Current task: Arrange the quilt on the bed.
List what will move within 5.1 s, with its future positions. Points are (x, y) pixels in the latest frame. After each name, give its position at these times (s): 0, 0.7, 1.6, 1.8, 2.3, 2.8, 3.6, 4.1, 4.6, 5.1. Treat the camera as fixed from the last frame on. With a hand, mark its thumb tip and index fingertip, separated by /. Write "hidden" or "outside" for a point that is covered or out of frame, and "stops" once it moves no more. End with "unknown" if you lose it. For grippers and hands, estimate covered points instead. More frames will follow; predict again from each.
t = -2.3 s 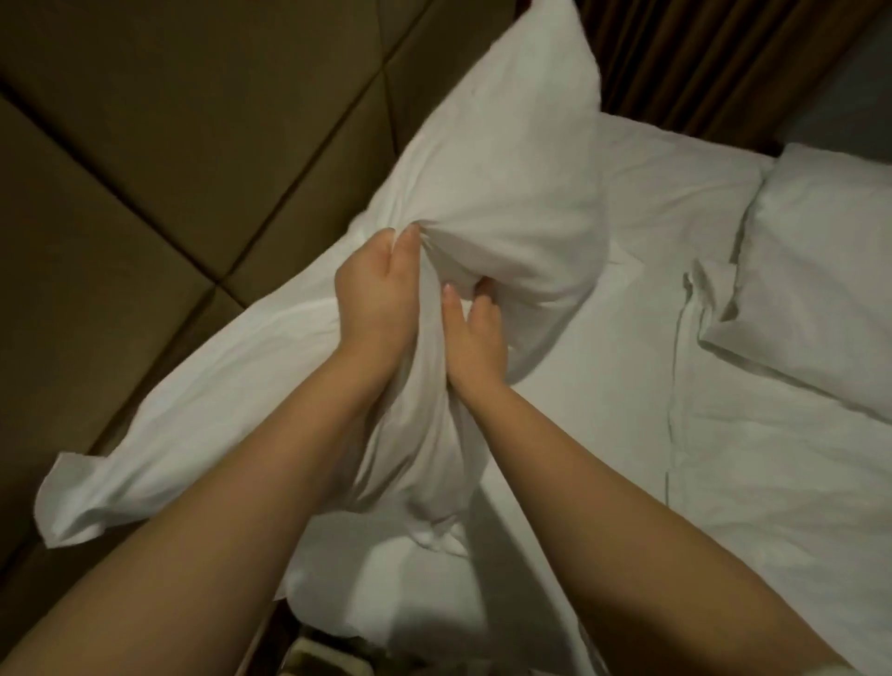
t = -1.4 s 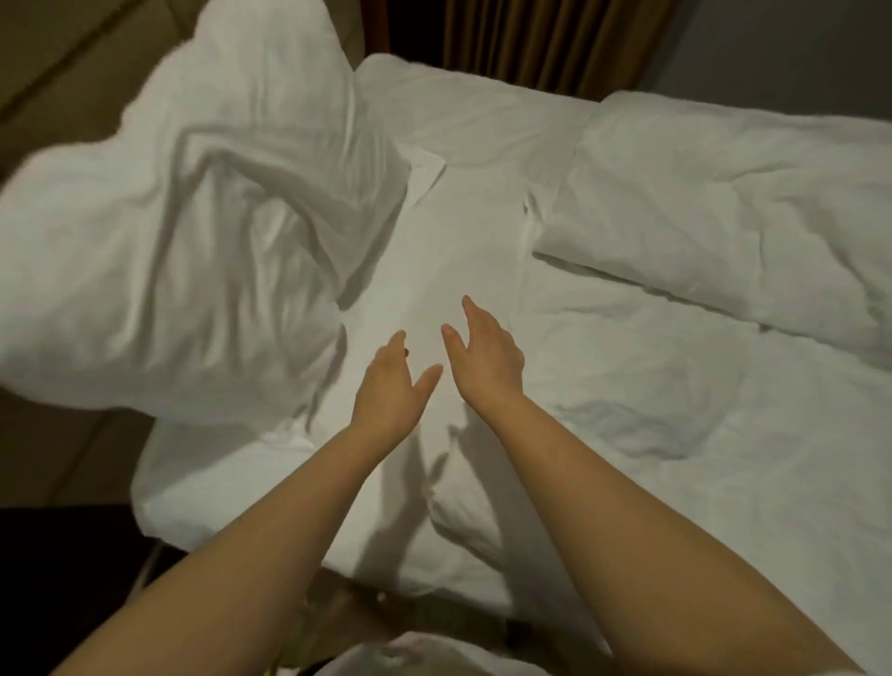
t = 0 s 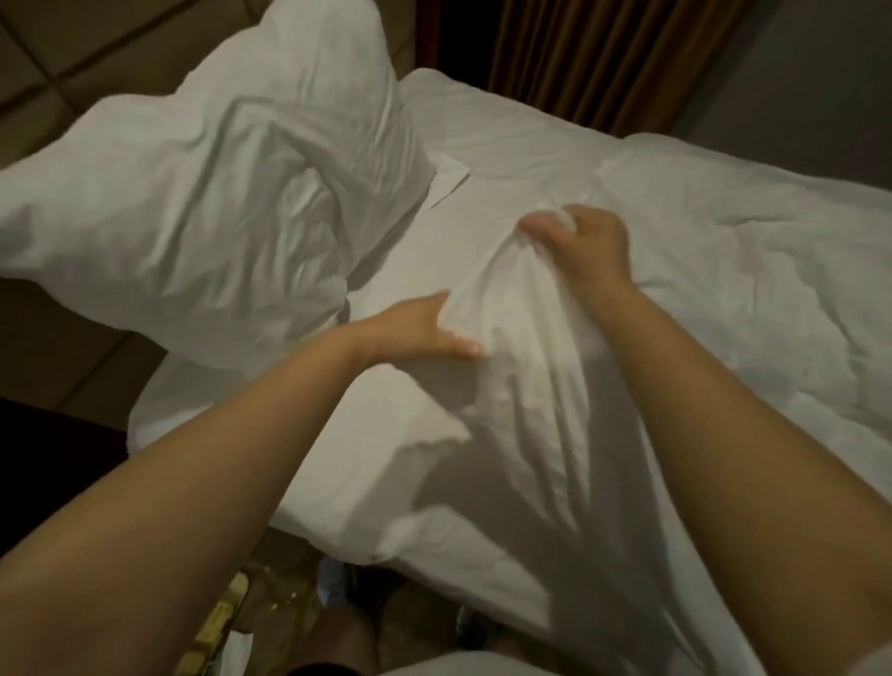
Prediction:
white quilt: (683, 362) (473, 364) (398, 381) (419, 386) outside outside outside outside outside outside
left hand: (484, 346)/(476, 307) (273, 443)/(255, 445) (233, 445)/(223, 450) (234, 441)/(210, 428) (321, 436)/(295, 392) outside outside outside outside outside
right hand: (513, 218)/(542, 249) (305, 341)/(336, 361) (251, 322)/(262, 336) (291, 358)/(308, 341) (359, 403)/(388, 372) outside outside outside outside outside

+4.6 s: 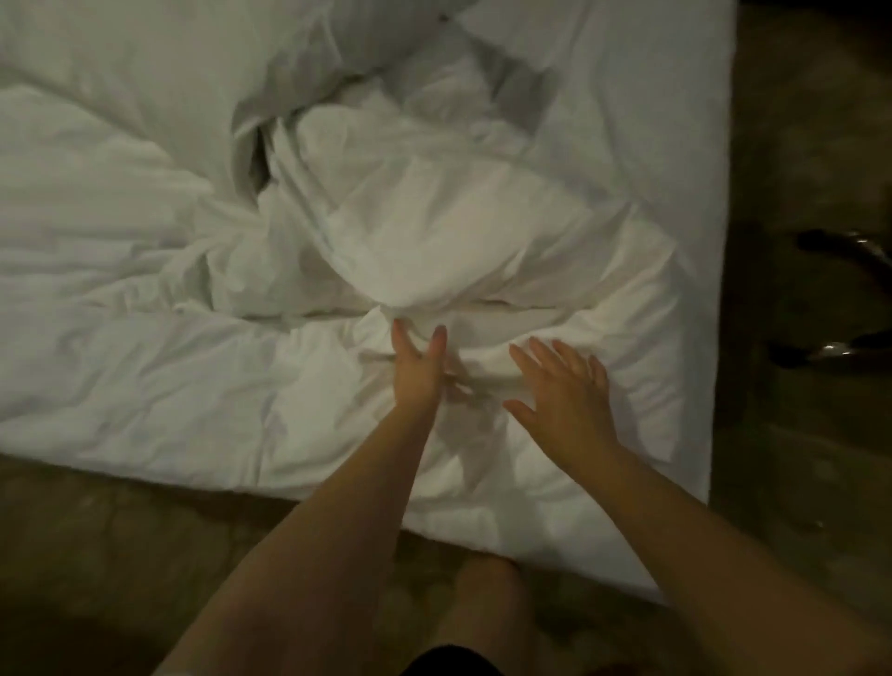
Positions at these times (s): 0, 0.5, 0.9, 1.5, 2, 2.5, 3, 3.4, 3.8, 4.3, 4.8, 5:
white quilt: (293, 223) (260, 219) (392, 276) (580, 414) (744, 556) (571, 332) (729, 373) outside outside (340, 277) stops
left hand: (444, 328)/(402, 319) (498, 377)/(488, 375) outside unknown
right hand: (503, 393)/(513, 339) (536, 359)/(539, 264) outside outside outside outside outside outside outside outside outside (744, 49)/(689, 36)

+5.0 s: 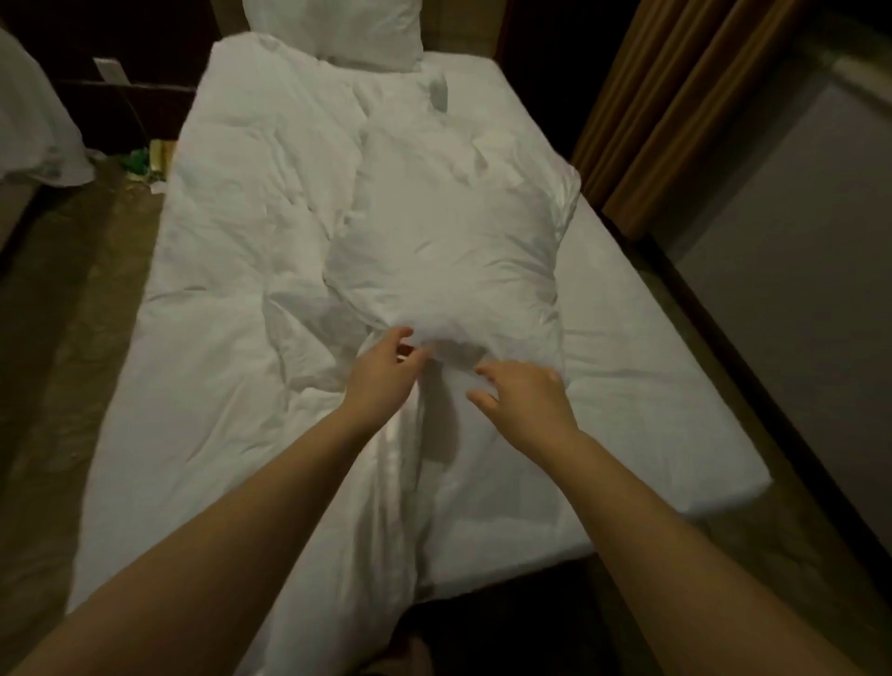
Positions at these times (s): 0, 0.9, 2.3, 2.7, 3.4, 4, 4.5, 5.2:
white quilt: (334, 293) (378, 256) (349, 175) (349, 191) (351, 252) (337, 205) (356, 209) (431, 223)
left hand: (426, 340)/(413, 323) (540, 155)/(490, 136) (452, 43)/(408, 26) (444, 115)/(420, 87) (458, 275)/(432, 248) (448, 131)/(447, 121) (471, 149)/(479, 131) (668, 205)/(654, 169)
right hand: (465, 385)/(474, 360) (564, 114)/(582, 139) (475, 7)/outside (465, 126)/(471, 89) (454, 183)/(464, 123) (456, 49)/(450, 10) (488, 159)/(477, 168) (694, 213)/(714, 203)

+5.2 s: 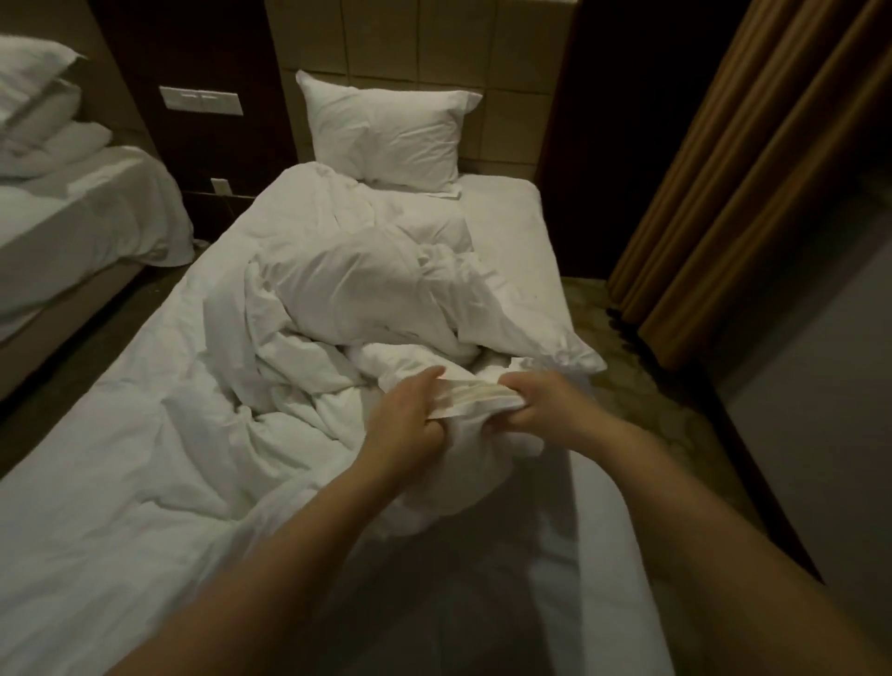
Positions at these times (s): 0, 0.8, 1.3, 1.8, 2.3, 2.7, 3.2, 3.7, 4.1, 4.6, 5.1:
white quilt: (321, 355) outside outside outside outside outside outside outside outside outside (292, 463)
left hand: (441, 409)/(445, 359) outside outside outside outside outside outside unknown
right hand: (476, 423)/(500, 416) outside outside outside outside outside outside outside outside outside outside

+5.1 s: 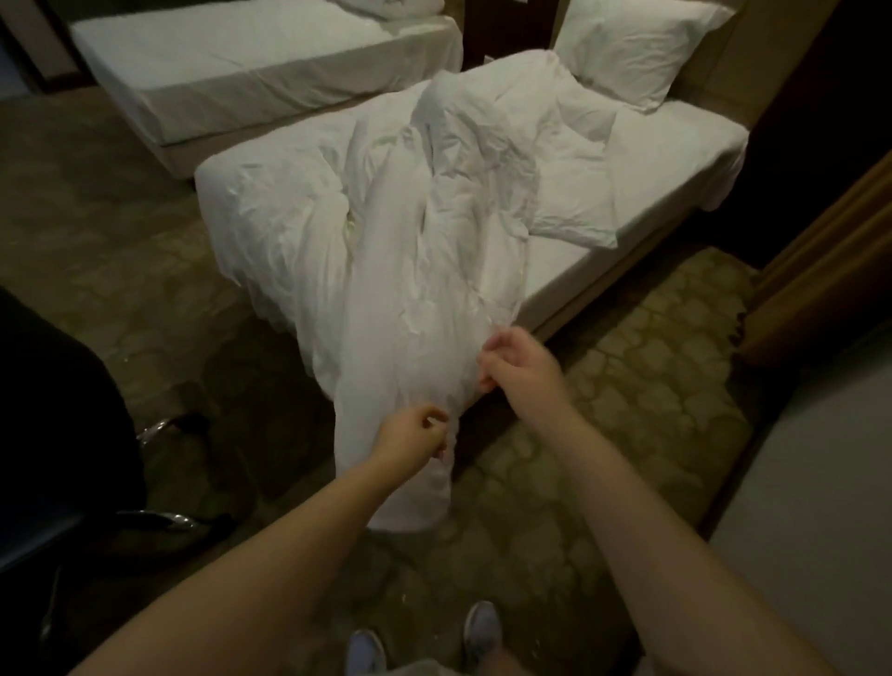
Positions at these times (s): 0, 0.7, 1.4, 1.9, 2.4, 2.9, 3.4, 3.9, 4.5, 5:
white quilt: (404, 223) (404, 223) (404, 223) (404, 223) (509, 164) (592, 88) (692, 41) (716, 25) (781, 6) (806, 11)
left hand: (444, 421)/(449, 414) (468, 306)/(479, 308) (555, 170)/(562, 174) (591, 163)/(597, 161) (587, 183)/(586, 183) (657, 139)/(634, 128) (745, 64)/(725, 53) (787, 21)/(771, 44) (778, 36)/(760, 39) (812, 41)/(795, 37)
right hand: (479, 354)/(481, 353) (513, 300)/(510, 304) (588, 190)/(584, 194) (623, 179)/(621, 183) (595, 200)/(606, 211) (645, 112)/(638, 116) (749, 25)/(746, 27) (777, 20)/(765, 34) (808, 15)/(798, 16) (810, 42)/(803, 39)

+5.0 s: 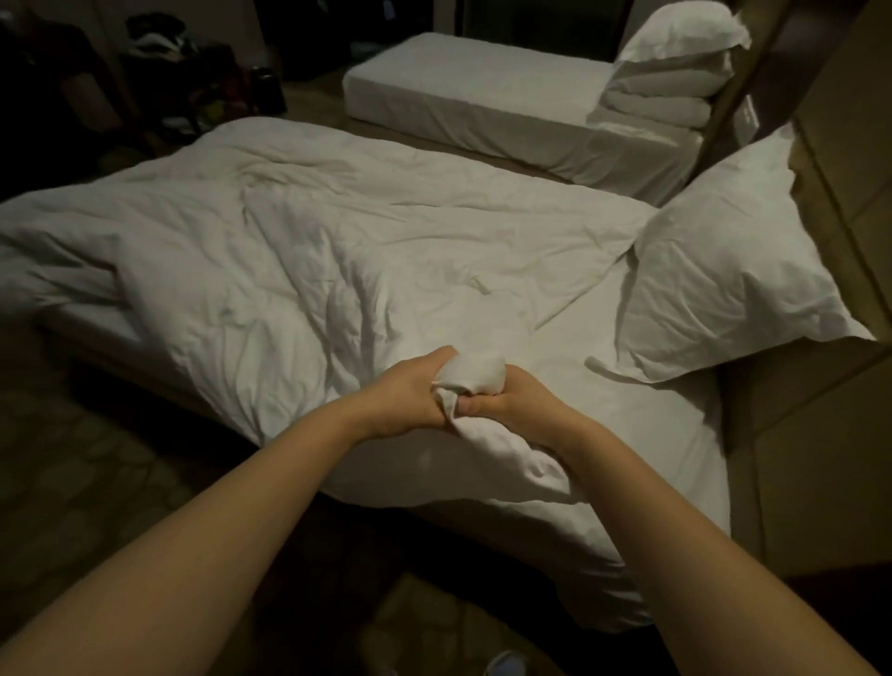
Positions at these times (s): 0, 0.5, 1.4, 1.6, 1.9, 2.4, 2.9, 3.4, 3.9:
white quilt: (314, 279) (274, 277) (240, 280) (229, 278) (219, 273) (230, 273) (314, 324) (337, 333) (373, 364)
left hand: (477, 416)/(470, 370) (427, 351)/(398, 329) (389, 363)/(379, 311) (385, 377)/(383, 326) (364, 369)/(367, 335) (410, 418)/(415, 399) (546, 487)/(533, 488) (482, 549)/(472, 548) (509, 591)/(499, 591)
right hand: (446, 403)/(449, 383) (430, 392)/(438, 371) (381, 421)/(429, 332) (352, 409)/(382, 283) (331, 392)/(355, 336) (373, 446)/(417, 378) (520, 509)/(544, 462) (457, 567)/(480, 529) (487, 608)/(513, 567)

